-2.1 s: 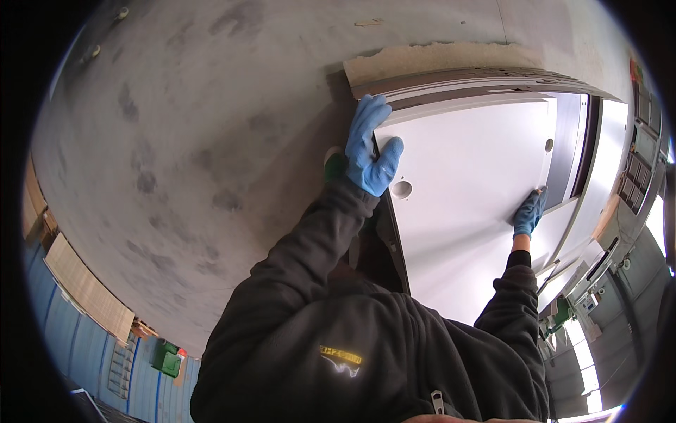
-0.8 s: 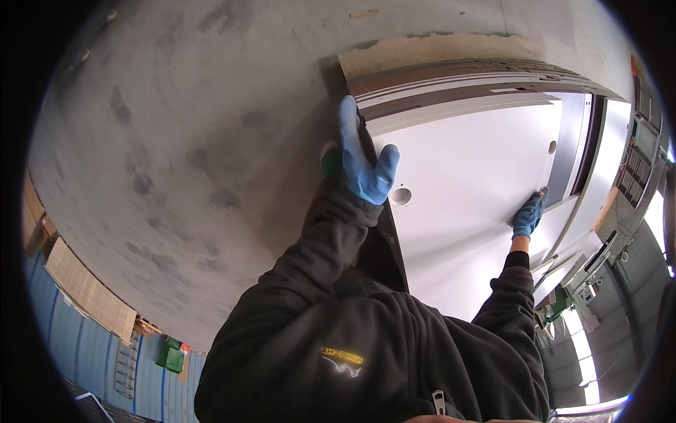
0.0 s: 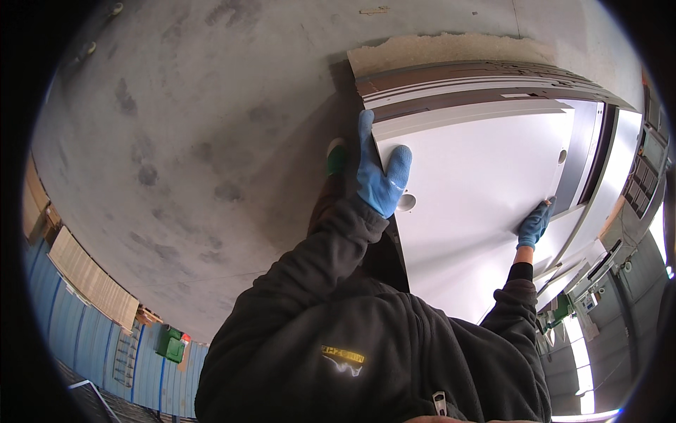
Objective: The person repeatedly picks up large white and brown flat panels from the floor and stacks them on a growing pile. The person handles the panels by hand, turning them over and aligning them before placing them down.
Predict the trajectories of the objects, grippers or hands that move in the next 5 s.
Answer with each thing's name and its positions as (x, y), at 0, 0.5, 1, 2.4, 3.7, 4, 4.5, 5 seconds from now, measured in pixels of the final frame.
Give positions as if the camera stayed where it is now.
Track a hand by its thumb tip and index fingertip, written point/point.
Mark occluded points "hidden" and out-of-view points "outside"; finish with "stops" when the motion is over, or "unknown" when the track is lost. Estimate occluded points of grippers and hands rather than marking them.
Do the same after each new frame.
long white panel with hinge holes: (470, 224) (470, 223) (459, 275) stops
left hand: (406, 150)/(371, 117) (406, 149)/(369, 115) (409, 189)/(385, 168) (246, 181)/(244, 183) unknown
right hand: (547, 203)/(554, 197) (547, 201)/(553, 196) (543, 192)/(557, 194) (401, 290)/(432, 284) (515, 39)/(498, 61) outside/(455, 9) (549, 14)/(530, 24) (601, 32)/(588, 36)

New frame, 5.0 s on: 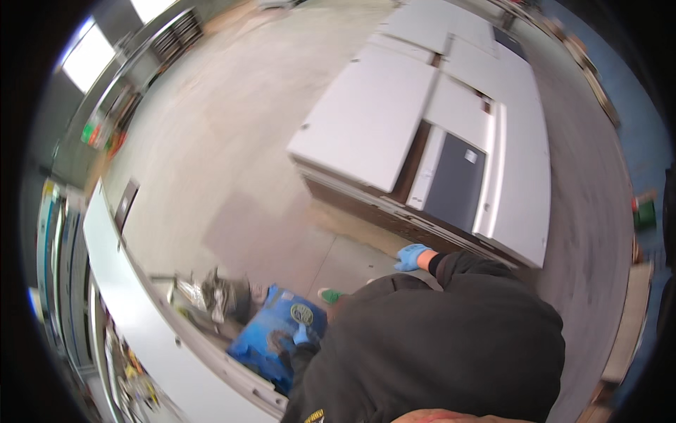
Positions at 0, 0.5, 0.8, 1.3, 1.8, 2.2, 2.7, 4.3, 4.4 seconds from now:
long white panel with hinge holes: (137, 328) (137, 328) (137, 328) (148, 320) (150, 328) (151, 326) (152, 318) (192, 360) (192, 360)
left hand: (301, 317)/(308, 321) (244, 300)/(248, 301) (200, 311)/(209, 305) (195, 353)/(199, 338) (202, 352)/(208, 342) (205, 353)/(209, 348) (202, 336)/(210, 330) (200, 324)/(207, 321) (200, 325)/(207, 323)
right hand: (397, 267)/(403, 261) (338, 240)/(348, 236) (255, 204)/(262, 199) (129, 261)/(128, 261) (119, 310)/(114, 311) (121, 319)/(118, 319) (124, 318)/(122, 314) (145, 352)/(141, 345) (145, 352)/(141, 345)

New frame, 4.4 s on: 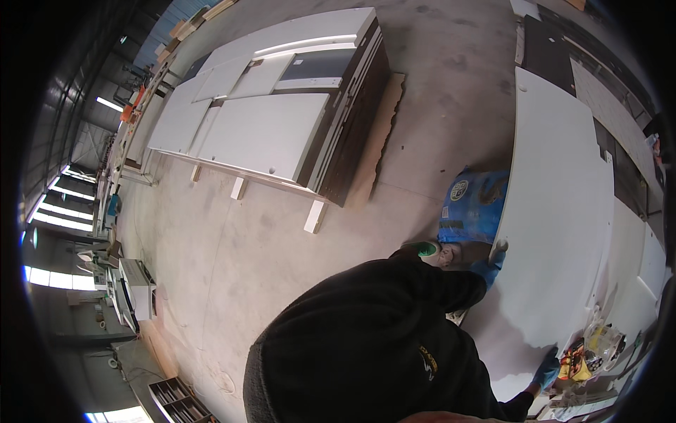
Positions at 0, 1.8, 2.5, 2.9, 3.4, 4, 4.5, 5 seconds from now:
long white panel with hinge holes: (544, 264) (533, 227) (518, 123) (501, 66) (467, 9) outside outside outside
left hand: (498, 253)/(494, 255) (470, 120)/(494, 136) (465, 59)/(470, 68) (450, 23)/(455, 30) outside outside outside outside
right hand: (556, 347)/(547, 363) (598, 285)/(591, 287) (564, 109)/(573, 135) (531, 35)/(550, 50) outside outside outside outside

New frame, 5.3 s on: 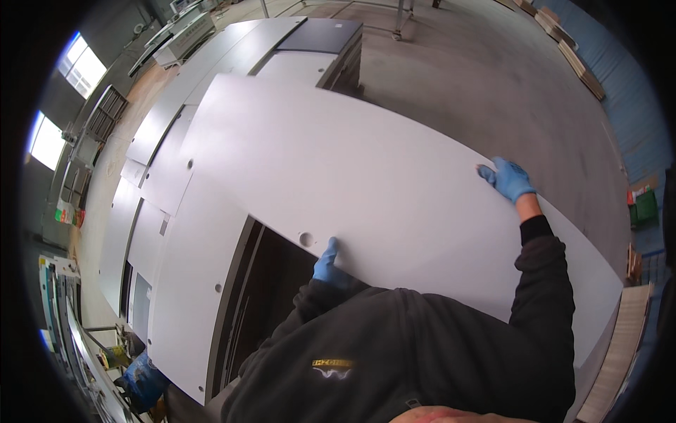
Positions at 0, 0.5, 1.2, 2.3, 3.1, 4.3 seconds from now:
long white panel with hinge holes: (391, 201) (340, 150) (293, 140) (285, 144) (274, 157) (284, 120)
left hand: (334, 245)/(351, 242) (299, 204)/(313, 198) (291, 182)/(300, 178) (282, 182)/(291, 179) (282, 175)/(292, 173) (266, 141)/(279, 147)
right hand: (477, 169)/(495, 170) (347, 80)/(360, 76) (258, 97)/(265, 92) (243, 113)/(250, 110) (242, 104)/(247, 103) (308, 73)/(304, 66)

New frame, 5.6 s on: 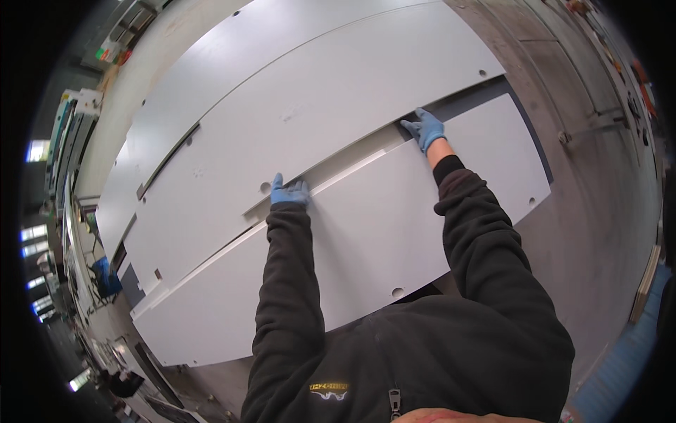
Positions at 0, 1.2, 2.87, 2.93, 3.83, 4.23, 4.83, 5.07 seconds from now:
shorter white panel with label: (333, 95) (349, 95) (345, 101) stops
left hand: (277, 173)/(290, 172) (307, 173)/(318, 170) (281, 167)/(293, 165) (286, 168)/(297, 167) (284, 175)/(295, 173) (279, 181)/(290, 179) stops
right hand: (418, 107)/(414, 111) (434, 96)/(433, 99) (419, 89)/(417, 91) (419, 93)/(416, 94) (410, 109)/(417, 121) stops

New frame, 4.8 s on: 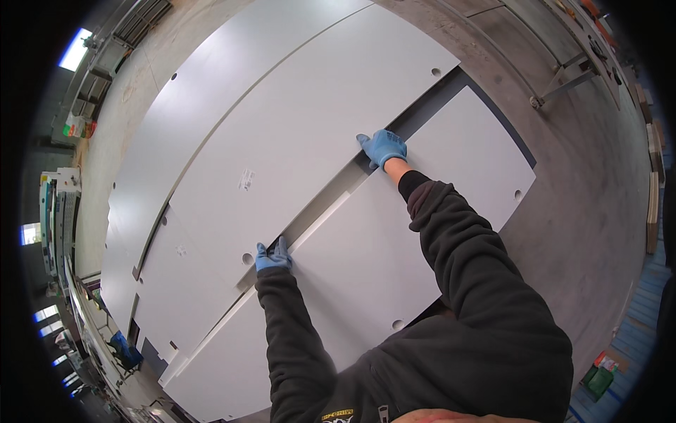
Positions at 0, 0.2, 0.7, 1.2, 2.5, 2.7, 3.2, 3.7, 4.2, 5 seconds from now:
long white panel with hinge holes: (356, 280) (356, 280) (356, 280) (346, 273) (354, 267) (331, 280) (303, 289) (302, 282) (305, 284) (327, 250)
shorter white panel with label: (298, 148) (299, 148) (294, 143) (284, 133) stops
left hand: (257, 243)/(266, 238) (257, 242)/(266, 236) (253, 240)/(264, 236) (307, 251)/(284, 240) (340, 217)/(316, 205) (345, 226)/(310, 220) (301, 371)/(311, 366) (306, 363)/(312, 361) (305, 363)/(310, 363) (294, 361)/(301, 363)
right hand: (361, 136)/(372, 151) (361, 135)/(374, 146) (361, 138)/(372, 149) (466, 250)/(487, 241) (459, 255)/(460, 244) (476, 246)/(472, 231) (468, 209)/(474, 216) (470, 203)/(473, 212) (470, 205)/(475, 213) (457, 225)/(464, 231)

